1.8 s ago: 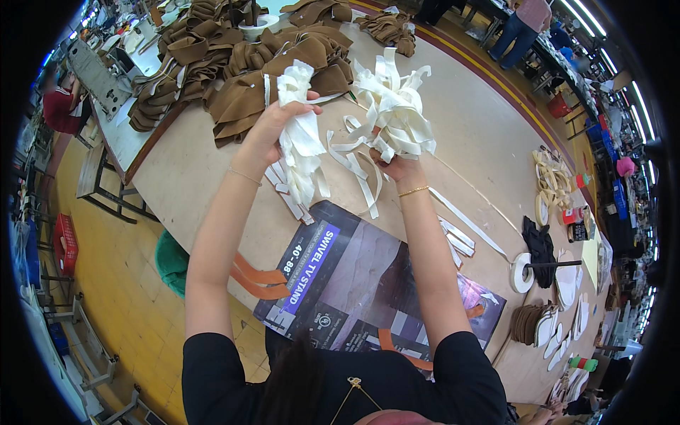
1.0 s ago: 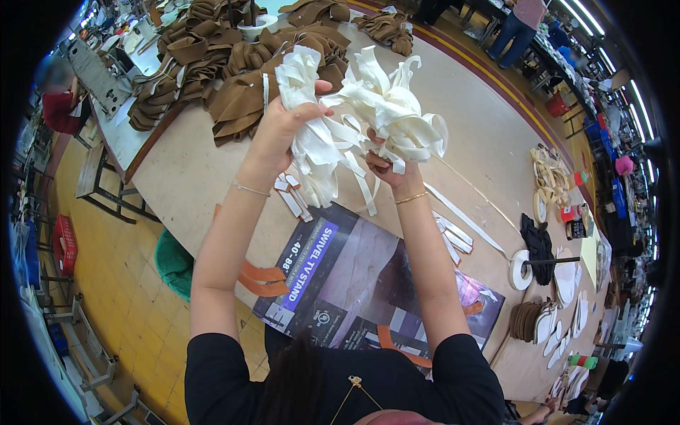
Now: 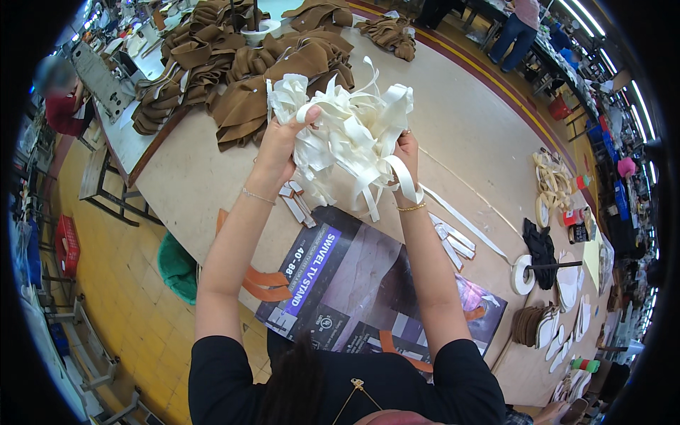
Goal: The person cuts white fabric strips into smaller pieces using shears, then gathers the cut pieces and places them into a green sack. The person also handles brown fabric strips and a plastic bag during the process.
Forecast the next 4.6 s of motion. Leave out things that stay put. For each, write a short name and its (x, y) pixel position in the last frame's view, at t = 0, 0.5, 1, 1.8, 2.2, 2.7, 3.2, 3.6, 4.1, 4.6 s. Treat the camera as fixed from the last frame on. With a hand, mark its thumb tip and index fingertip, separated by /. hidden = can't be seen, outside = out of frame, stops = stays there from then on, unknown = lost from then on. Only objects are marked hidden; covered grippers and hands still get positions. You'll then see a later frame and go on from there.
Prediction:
bundle of white fabric strips: (344, 138) (345, 139) (344, 137) (227, 147) (192, 161) (188, 182) (168, 207) (150, 243) (151, 218) (48, 265)
loose white fabric strips: (362, 183) (362, 183) (362, 183) (362, 183) (362, 183) (326, 186) (359, 170) (378, 156) outside (64, 267)
small red shears: hidden hidden hidden (420, 151) (429, 165) stops
left hand: (316, 110)/(313, 103) (313, 111)/(316, 102) (311, 106)/(320, 99) (204, 123)/(233, 106) (160, 142)/(189, 118) (150, 163)/(179, 134) (133, 192)/(158, 161) (112, 219)/(135, 185) (127, 189)/(148, 178) (58, 277)/(66, 262)
right hand: (379, 131)/(377, 118) (377, 130)/(376, 116) (370, 134)/(373, 115) (403, 148)/(414, 141) (347, 175)/(375, 151) (342, 182)/(352, 174) (375, 166)/(387, 165) (405, 125)/(403, 128) (333, 64)/(328, 72) (43, 272)/(57, 273)

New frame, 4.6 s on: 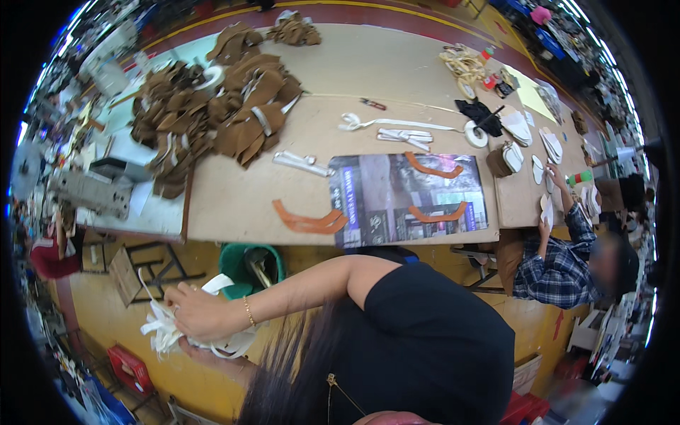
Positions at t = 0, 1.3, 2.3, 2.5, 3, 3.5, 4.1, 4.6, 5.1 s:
bundle of white fabric strips: (175, 327) outside outside outside outside outside outside outside outside
left hand: (189, 329)/(184, 317) outside outside outside outside outside outside outside outside
right hand: (180, 328)/(190, 322) outside outside outside outside outside outside outside outside

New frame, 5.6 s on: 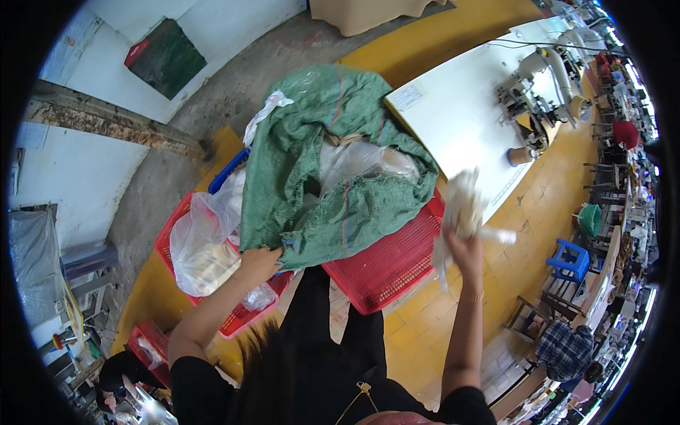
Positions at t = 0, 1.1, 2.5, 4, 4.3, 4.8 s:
bundle of white fabric strips: (461, 210) hidden (347, 214) stops
green woven sack: (329, 170) (331, 163) (285, 170) (331, 194) stops
clear plastic bag of tan pieces: (388, 163) (388, 163) (388, 163) (397, 154) (408, 144) (405, 152)
translucent white plastic bag: (342, 165) (342, 165) (342, 165) (348, 148) (347, 157) (340, 156)
left hand: (280, 267)/(278, 253) (314, 220)/(317, 211) (204, 178)/(205, 175) (327, 143)/(331, 139) (325, 146)/(328, 140) (308, 188)/(320, 173)
right hand: (442, 229)/(451, 211) (315, 232)/(313, 224) (387, 80)/(389, 77) (353, 183)/(349, 171) (371, 168)/(367, 155) (347, 163)/(354, 155)

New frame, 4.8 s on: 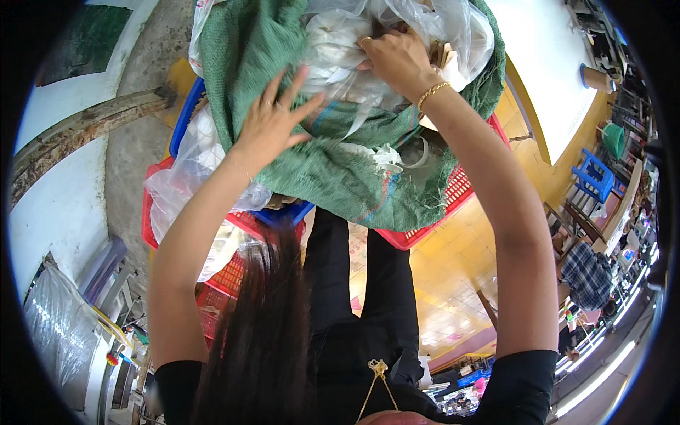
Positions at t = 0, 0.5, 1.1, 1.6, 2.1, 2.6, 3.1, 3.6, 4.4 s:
translucent white plastic bag: (345, 55) (361, 82) (352, 89) (341, 78) stops
left hand: (303, 118)/(318, 91) (289, 136)/(302, 123) (276, 131)/(285, 117) (275, 108)/(257, 107) (278, 110)/(258, 106) (280, 117)/(259, 110) stops
right hand: (360, 65)/(369, 50) (355, 38)/(369, 14) (350, 35)/(342, 18) (348, 53)/(371, 48) (345, 54)/(377, 50) (345, 54)/(374, 46) (343, 55)/(383, 50) (345, 53)/(352, 28) (346, 56)/(349, 20)

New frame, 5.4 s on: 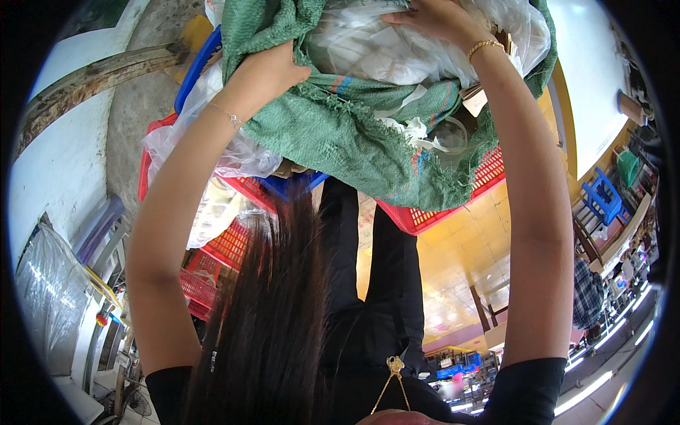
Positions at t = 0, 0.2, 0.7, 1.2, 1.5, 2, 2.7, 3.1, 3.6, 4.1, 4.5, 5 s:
green woven sack: (374, 104) (376, 105) (378, 106) (364, 101) (349, 81) (349, 37) (249, 35) (234, 6) outside (333, 29) (380, 31) (476, 66)
clear plastic bag of tan pieces: (518, 37) (518, 37) (518, 37) (518, 37) (518, 37) (518, 37) (518, 37) (518, 37) (518, 37) (518, 37) (518, 37) (352, 53)
translucent white plastic bag: (380, 48) (385, 47) (387, 49) (384, 40) outside outside stops
left hand: (319, 72)/(291, 61) (337, 61)/(299, 50) (343, 62)/(316, 30) (265, 25)/outside outside unknown
right hand: (386, 23)/outside (387, 25)/outside (394, 32)/(409, 9) (388, 26)/outside (362, 25)/outside outside outside (289, 1)/outside unknown

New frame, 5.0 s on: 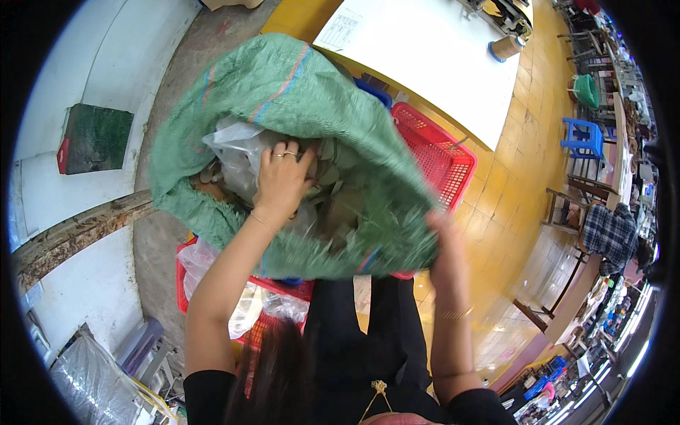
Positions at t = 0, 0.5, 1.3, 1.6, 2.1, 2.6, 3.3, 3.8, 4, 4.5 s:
green woven sack: (303, 159) (317, 159) (307, 174) (313, 178) (338, 176) (348, 172) (341, 164) (326, 166) stops
clear plastic bag of tan pieces: (271, 175) (284, 191) (257, 224) (271, 227) stops
translucent white plastic bag: (236, 147) (236, 147) (236, 147) (267, 141) (287, 146) (301, 141) (284, 144) (282, 158) (281, 155) (293, 155)
bundle of brown fabric pieces: hidden hidden (317, 149) (317, 149) (317, 149) (317, 149) (327, 187) (336, 209) (333, 187) (313, 146)
left hand: (308, 180)/(311, 149) (256, 252)/(260, 233) (240, 266)/(242, 258) (279, 140)/(280, 119) (264, 129)/(276, 112) (262, 102)/(264, 90) (316, 194)/(322, 179) (325, 215)/(327, 194) (318, 193)/(316, 178) (279, 155)/(251, 141)
right hand: (433, 210)/(414, 208) (486, 152)/(468, 152) (444, 160)/(431, 169) (445, 165)/(434, 175) (439, 165)/(425, 170) (438, 161)/(423, 166) (445, 170)/(433, 181) (436, 169)/(423, 173) (433, 171)/(421, 177) (426, 170)/(414, 177)

